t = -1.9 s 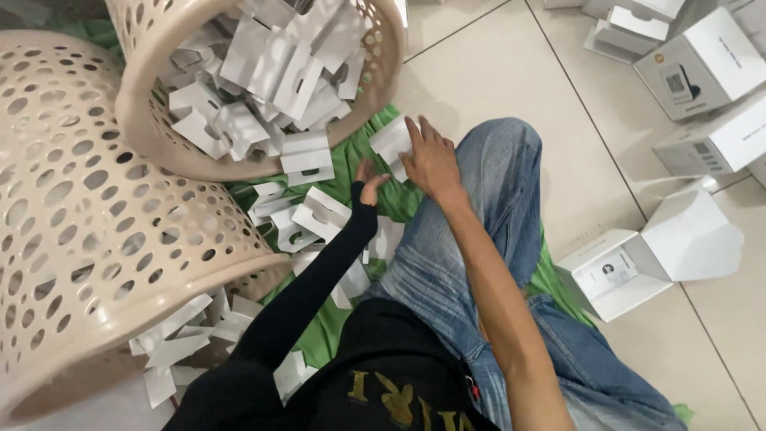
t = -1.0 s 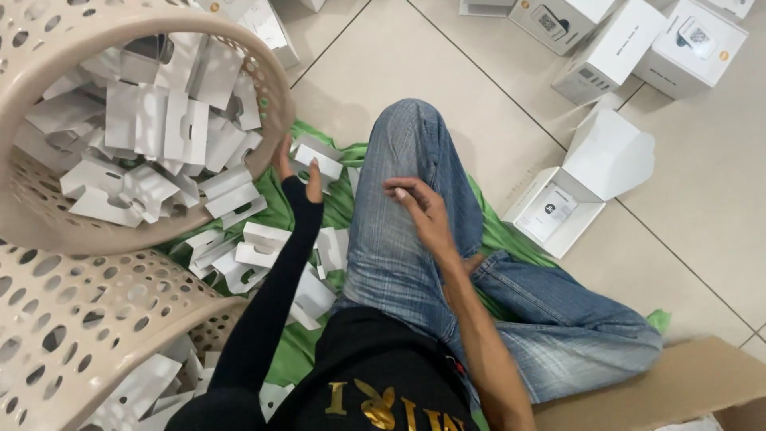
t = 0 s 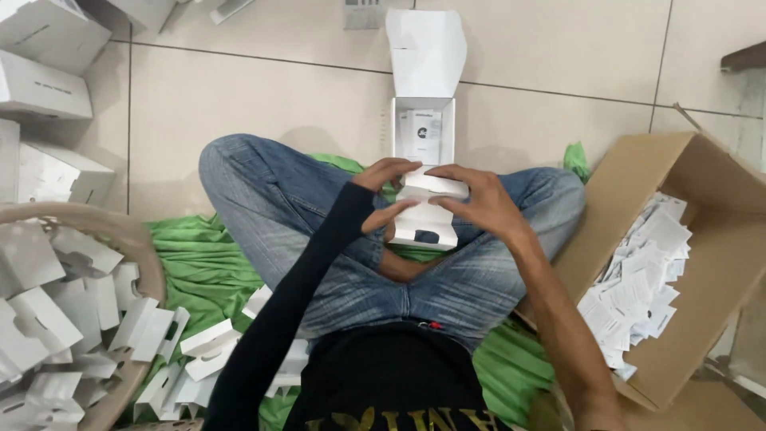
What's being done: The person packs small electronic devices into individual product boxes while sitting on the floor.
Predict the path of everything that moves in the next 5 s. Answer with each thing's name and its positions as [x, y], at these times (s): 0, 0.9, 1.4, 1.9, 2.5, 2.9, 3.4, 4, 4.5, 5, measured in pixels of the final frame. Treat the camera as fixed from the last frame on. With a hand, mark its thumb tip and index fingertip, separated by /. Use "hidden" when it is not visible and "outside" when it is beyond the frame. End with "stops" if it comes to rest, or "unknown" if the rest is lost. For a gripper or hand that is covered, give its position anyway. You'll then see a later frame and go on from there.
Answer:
folded white slotted cardboard insert: [426, 208] [430, 143] [424, 153] stops
white square cardboard tray insert: hidden hidden hidden outside [235, 403] [384, 273] [445, 217] [438, 124] stops
left hand: [415, 203]/[419, 164] [408, 135]/[412, 122] [285, 402]/[280, 382] outside [206, 429]/outside [346, 284]/[331, 234] [421, 232]/[418, 175] [406, 141]/[403, 91] [416, 138]/[415, 87] [413, 145]/[412, 95]
right hand: [436, 198]/[433, 171] [450, 132]/[445, 118] [221, 332]/[200, 323] outside [270, 410]/[214, 364] [426, 284]/[412, 229] [472, 237]/[471, 185] [465, 149]/[467, 89] [466, 148]/[475, 90] [456, 155]/[470, 98]

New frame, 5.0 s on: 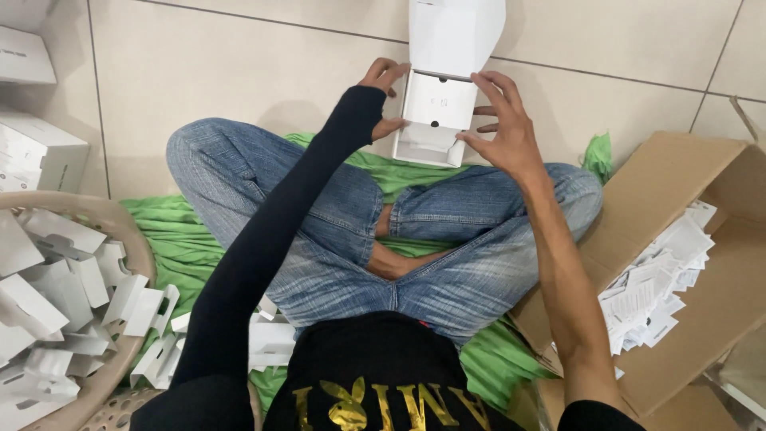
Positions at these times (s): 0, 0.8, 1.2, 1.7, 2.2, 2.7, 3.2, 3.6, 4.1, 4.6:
white product box with flip lid: [433, 122] [463, 111] [447, 116] [421, 125] [419, 128] [421, 133] outside outside hidden hidden
white product box with flip lid: outside outside outside outside outside outside outside outside [381, 128] [418, 84]
left hand: [408, 128]/[407, 69] [441, 120]/[431, 60] [413, 118]/[417, 61] [404, 101]/[382, 82] [396, 164]/[386, 123] [394, 166]/[384, 131] [468, 52]/outside outside [353, 113]/[337, 92] [329, 81]/[355, 80]
right hand: [455, 142]/[472, 75] [489, 109]/[498, 70] [472, 120]/[481, 81] [487, 103]/[462, 98] [432, 156]/[450, 125] [432, 165]/[447, 134] [474, 64]/outside [381, 42]/[384, 0] [426, 128]/[425, 113] [446, 138]/[439, 115]

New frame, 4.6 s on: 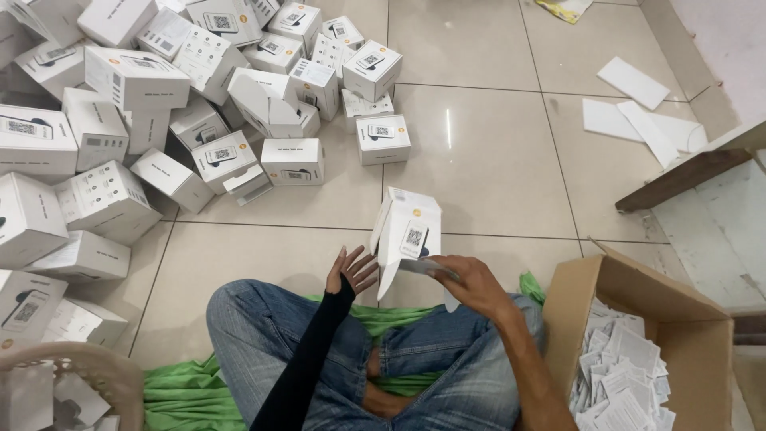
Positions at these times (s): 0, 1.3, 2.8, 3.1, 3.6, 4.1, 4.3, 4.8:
white product box with flip lid: [407, 243] [402, 299] stops
white QR code leaflet: hidden hidden [463, 357] [451, 355] [465, 347] [399, 295] [407, 280] [421, 301]
left hand: [343, 248]/[361, 247] [375, 330]/[354, 306] [469, 352]/[472, 342] [456, 347]/[456, 341] [465, 342]/[468, 332] [396, 295]/[392, 279] [413, 279]/[402, 261] [248, 411]/[214, 390]
right hand: [432, 275]/[425, 260] [476, 358]/[468, 336] [618, 332]/[622, 319] [616, 314]/[620, 309] [631, 314]/[626, 313] [473, 297]/[467, 292] [449, 297]/[446, 290] [266, 362]/[260, 360]

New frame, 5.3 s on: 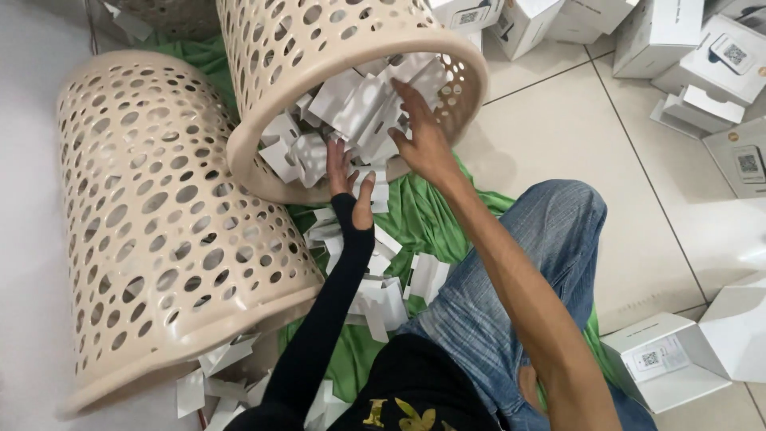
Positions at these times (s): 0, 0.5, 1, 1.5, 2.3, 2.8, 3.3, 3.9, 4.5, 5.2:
folded white slotted cardboard insert: [373, 126] [541, 218] outside [732, 358] [693, 352] stops
white square cardboard tray insert: [240, 324] [240, 324] [240, 324] [240, 324] [240, 324] [212, 345] [229, 340] [474, 346] [758, 428] outside
left hand: [372, 178]/[331, 142] [499, 241]/[502, 199] [690, 340]/[730, 312] [722, 331]/[742, 335] [398, 340]/[410, 334] [256, 354]/[234, 321] [257, 359]/[257, 339] [443, 398]/[486, 380] [692, 394]/[762, 367] [744, 347]/outside
right hand: [392, 133]/[395, 86] [597, 275]/[622, 243] outside [764, 382]/outside [433, 313]/[424, 296] [321, 385]/[295, 352] [348, 362]/[330, 334] [472, 342]/[451, 290] [759, 424]/outside outside

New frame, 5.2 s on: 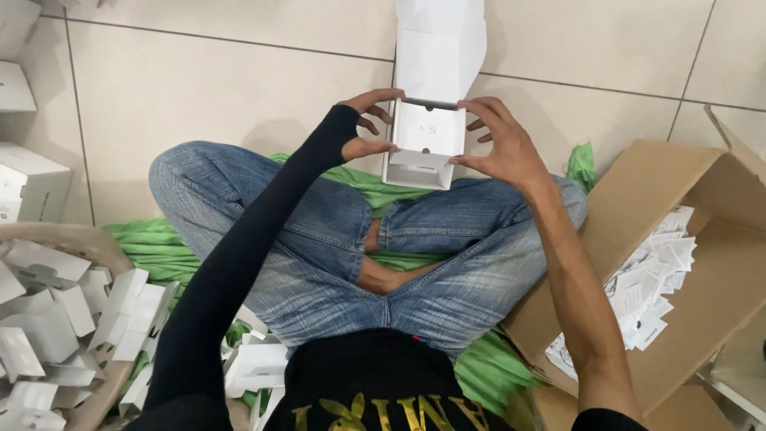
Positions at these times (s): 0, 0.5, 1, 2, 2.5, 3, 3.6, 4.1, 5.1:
white product box with flip lid: [421, 148] [421, 148] [421, 148] [421, 148] [421, 148] [421, 148] [421, 148] [421, 148] [433, 135]
left hand: [395, 151]/[401, 90] [394, 151]/[399, 91] [395, 148]/[403, 89] [401, 148]/[405, 95] [401, 146]/[403, 91] [402, 139]/[404, 83] [409, 137]/[413, 76] [398, 128]/[415, 87] [422, 111]/[415, 57]
right hand: [451, 168]/[457, 103] [448, 162]/[456, 103] [447, 162]/[456, 104] [443, 160]/[450, 108] [446, 155]/[450, 107] [447, 161]/[450, 110] [452, 162]/[457, 107] [450, 159]/[453, 105] [477, 104]/[497, 70]

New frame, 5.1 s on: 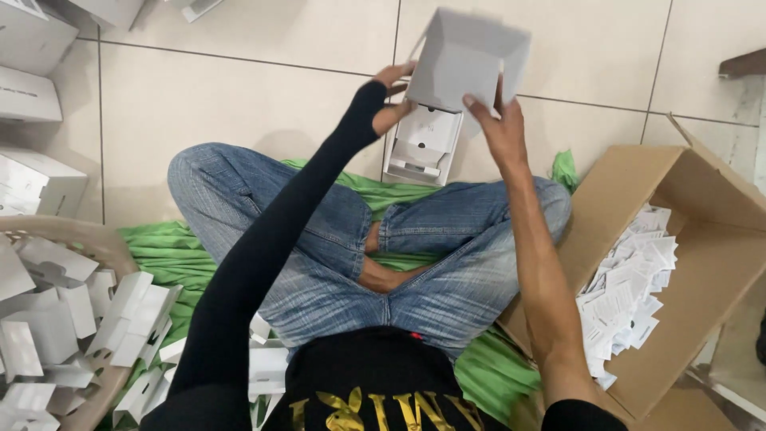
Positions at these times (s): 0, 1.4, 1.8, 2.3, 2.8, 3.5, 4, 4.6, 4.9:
white product box with flip lid: [429, 134] [443, 110] hidden hidden hidden hidden hidden hidden hidden
white product box with flip lid: outside outside outside outside [370, 158] [381, 175] [397, 190] [390, 212] [390, 212]
bunch of white paper leaflets: hidden hidden hidden hidden hidden hidden [632, 227] [706, 230] [607, 293]
left hand: [417, 108]/[409, 60] [420, 140]/[433, 123] [392, 45]/outside [326, 28]/outside [373, 185]/[372, 182] [390, 160]/[372, 110] [391, 179]/[387, 129] [462, 246]/[484, 215] [564, 293]/[582, 252]
right hand: [468, 99]/[486, 69] [435, 163]/[433, 151] [462, 73]/[479, 23] [387, 164]/[389, 135] [397, 169]/[408, 147] [416, 199]/[428, 174] [628, 232]/[656, 214] [723, 274]/[726, 264] [644, 337]/[652, 316]

